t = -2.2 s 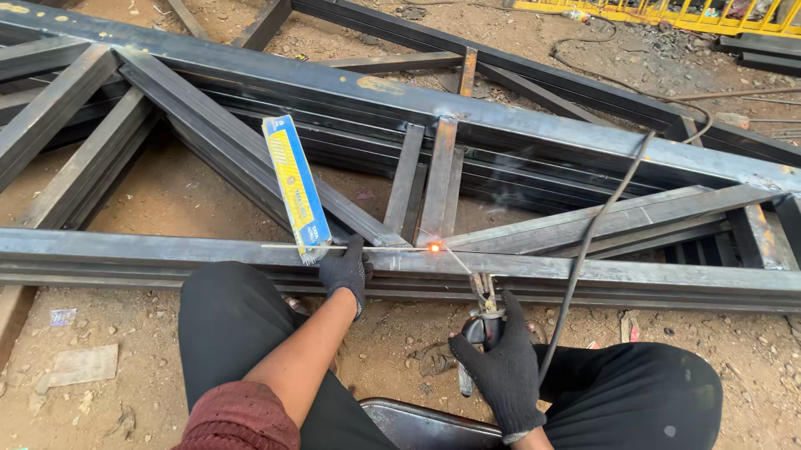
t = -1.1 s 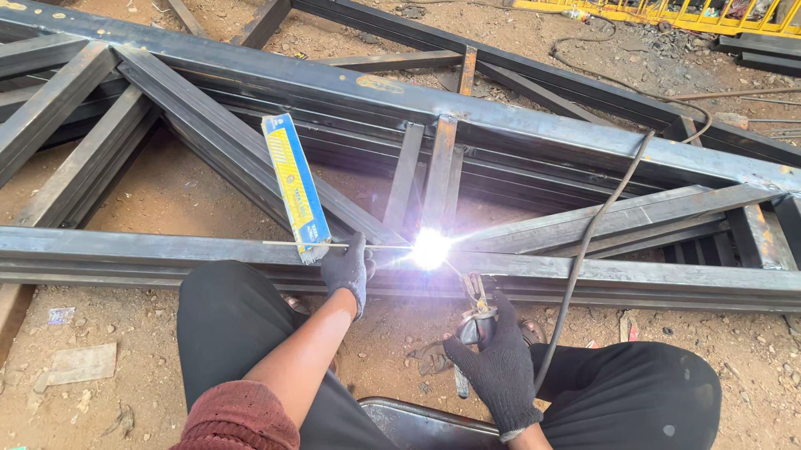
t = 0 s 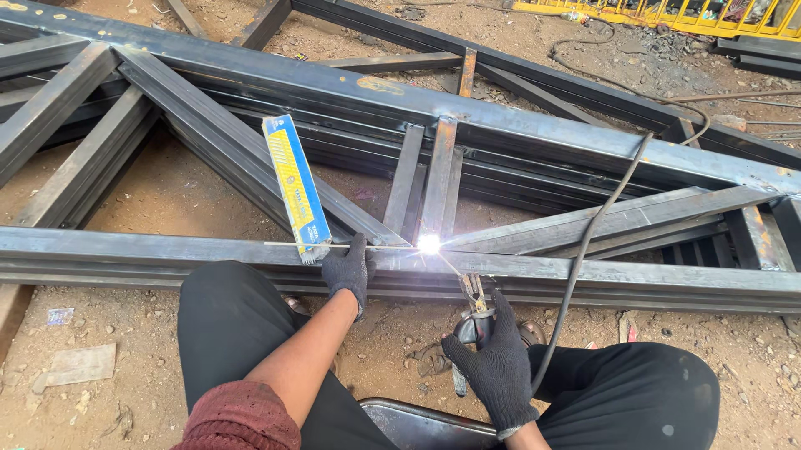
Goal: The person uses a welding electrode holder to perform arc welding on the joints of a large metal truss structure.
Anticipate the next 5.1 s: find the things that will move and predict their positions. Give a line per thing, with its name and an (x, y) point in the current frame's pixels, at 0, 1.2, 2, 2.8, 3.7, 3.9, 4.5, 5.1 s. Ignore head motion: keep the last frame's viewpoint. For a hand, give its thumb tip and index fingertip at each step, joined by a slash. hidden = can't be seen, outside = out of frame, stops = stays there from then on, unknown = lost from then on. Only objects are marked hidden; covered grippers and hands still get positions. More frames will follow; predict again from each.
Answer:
black welding electrode holder: (481, 321) (480, 322) (478, 321) (479, 323) (487, 322) (488, 321) (501, 315) (474, 323)
long thin welding rod: (344, 246) (345, 245) (346, 243) (345, 240) (377, 270) (377, 269) (382, 283) (387, 264)
left hand: (361, 232)/(366, 245) (362, 232)/(364, 246) (362, 229)/(369, 242) (359, 226)/(365, 233) (391, 259)/(393, 249) (389, 259)/(391, 245) (392, 280)/(390, 274) (402, 263)/(395, 259)
right hand: (440, 342)/(498, 294) (441, 343)/(498, 297) (440, 341)/(495, 292) (444, 334)/(495, 288) (451, 338)/(506, 295) (448, 334)/(503, 292) (472, 320)/(521, 291) (436, 342)/(492, 291)

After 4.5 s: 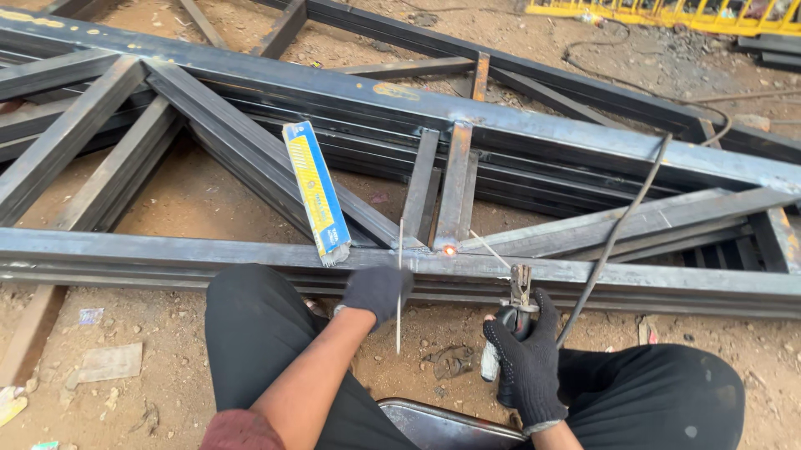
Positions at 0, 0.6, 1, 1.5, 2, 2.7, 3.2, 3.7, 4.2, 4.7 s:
black welding electrode holder: (518, 318) (491, 326) (492, 324) (492, 324) (497, 321) (491, 324) (501, 321) stops
long thin welding rod: (399, 285) (404, 267) (409, 269) stops
left hand: (409, 283)/(407, 277) (419, 265)/(412, 261) (423, 270)/(420, 264) (421, 270)/(419, 266) (418, 275)/(419, 271) (419, 270)/(416, 270) (421, 272)/(419, 268) (415, 274)/(422, 269) stops
right hand: (489, 322)/(538, 294) (453, 344)/(509, 294) (453, 343)/(509, 295) (455, 341)/(504, 294) (458, 337)/(515, 292) (454, 342)/(507, 294) (462, 335)/(522, 293) (457, 338)/(515, 295) stops

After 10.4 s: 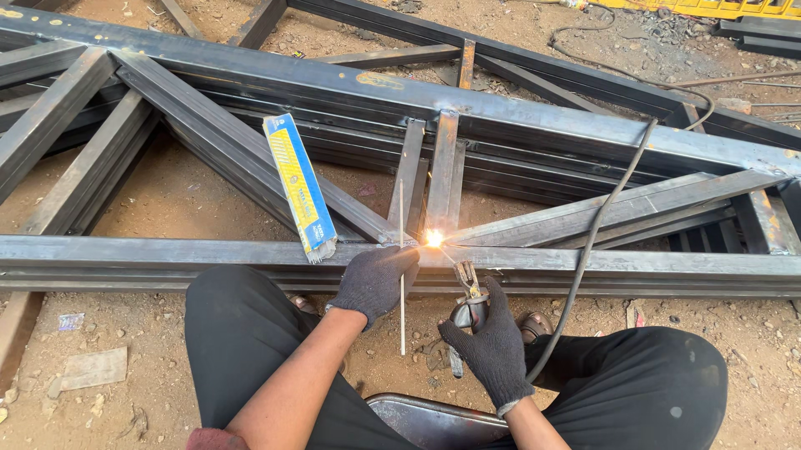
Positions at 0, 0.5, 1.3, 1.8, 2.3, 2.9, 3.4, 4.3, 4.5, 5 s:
black welding electrode holder: (476, 310) (484, 307) (474, 310) (482, 308) (474, 309) (485, 331) (483, 304) (473, 308) (480, 306) (472, 309)
right hand: (438, 327)/(490, 280) (445, 318)/(499, 277) (438, 324)/(490, 279) (445, 318)/(494, 278) (438, 323)/(487, 279) (485, 293)/(478, 296) (446, 317)/(494, 273) (441, 321)/(489, 272) (445, 318)/(495, 275) (440, 323)/(487, 275)

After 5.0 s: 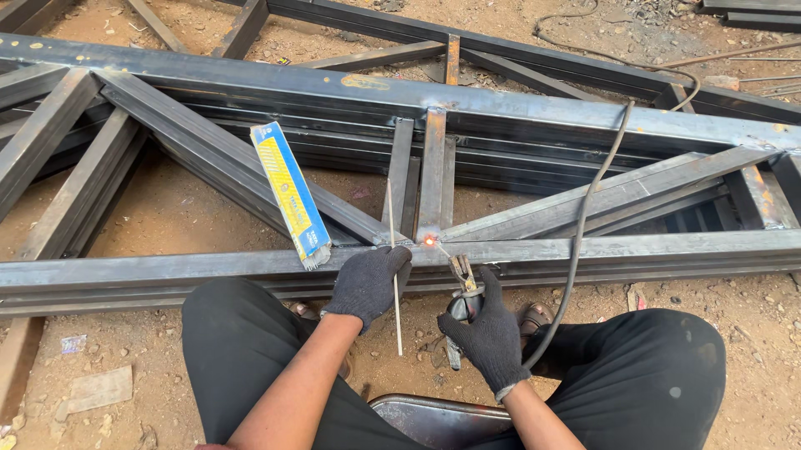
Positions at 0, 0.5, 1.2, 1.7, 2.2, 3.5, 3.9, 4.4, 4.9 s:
black welding electrode holder: (471, 304) (481, 298) (519, 289) (507, 222) (510, 225) (511, 232) stops
long thin welding rod: (394, 266) (394, 265) (393, 273) (404, 279) (417, 276) (474, 232) (548, 220) (436, 292) (598, 363)
left hand: (407, 265)/(404, 262) (405, 267)/(403, 263) (406, 273)/(404, 264) (413, 278)/(412, 272) (423, 280)/(423, 272) (308, 206)/(306, 194) (318, 209)/(317, 201) (321, 206)/(319, 199) (328, 210)/(326, 202)
right hand: (441, 320)/(484, 269) (449, 308)/(498, 267) (510, 261)/(543, 257) (489, 229)/(530, 186) (488, 241)/(504, 231) (490, 313)/(475, 325) (494, 314)/(482, 319) (450, 353)/(445, 364) (504, 331)/(499, 321)

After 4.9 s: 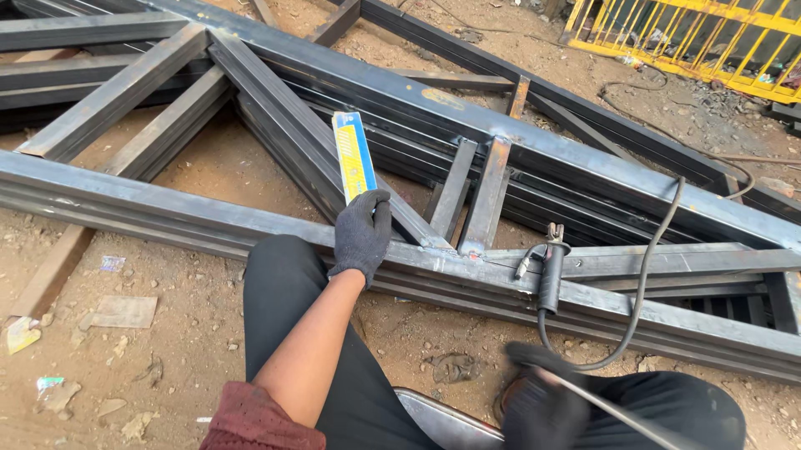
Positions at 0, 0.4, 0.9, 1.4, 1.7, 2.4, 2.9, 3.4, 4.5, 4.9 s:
black welding electrode holder: (551, 269) (551, 269) (551, 269) (551, 269) (551, 269) (551, 269) (551, 269) (551, 269) (550, 265) (610, 305)
long thin welding rod: (613, 411) (461, 300) (448, 312) (696, 346) (529, 245) (478, 288) (485, 306) (474, 312) (504, 328) (516, 348)
left hand: (387, 203)/(386, 195) (384, 197)/(384, 191) (388, 199)/(388, 193) (388, 201)/(388, 193) (383, 201)/(384, 195) (389, 200)/(391, 195) (469, 263)/(478, 249) (468, 272)/(482, 264) (491, 340)/(495, 335) (505, 359)/(506, 353)
right hand: (527, 357)/(521, 348) (495, 348)/(486, 348) (456, 378)/(449, 393) (615, 336)/(593, 333) (524, 337)/(508, 338) (473, 360)/(464, 361) (485, 398)/(475, 412) (470, 408)/(466, 418) (517, 272)/(571, 262) (622, 305)/(611, 296)

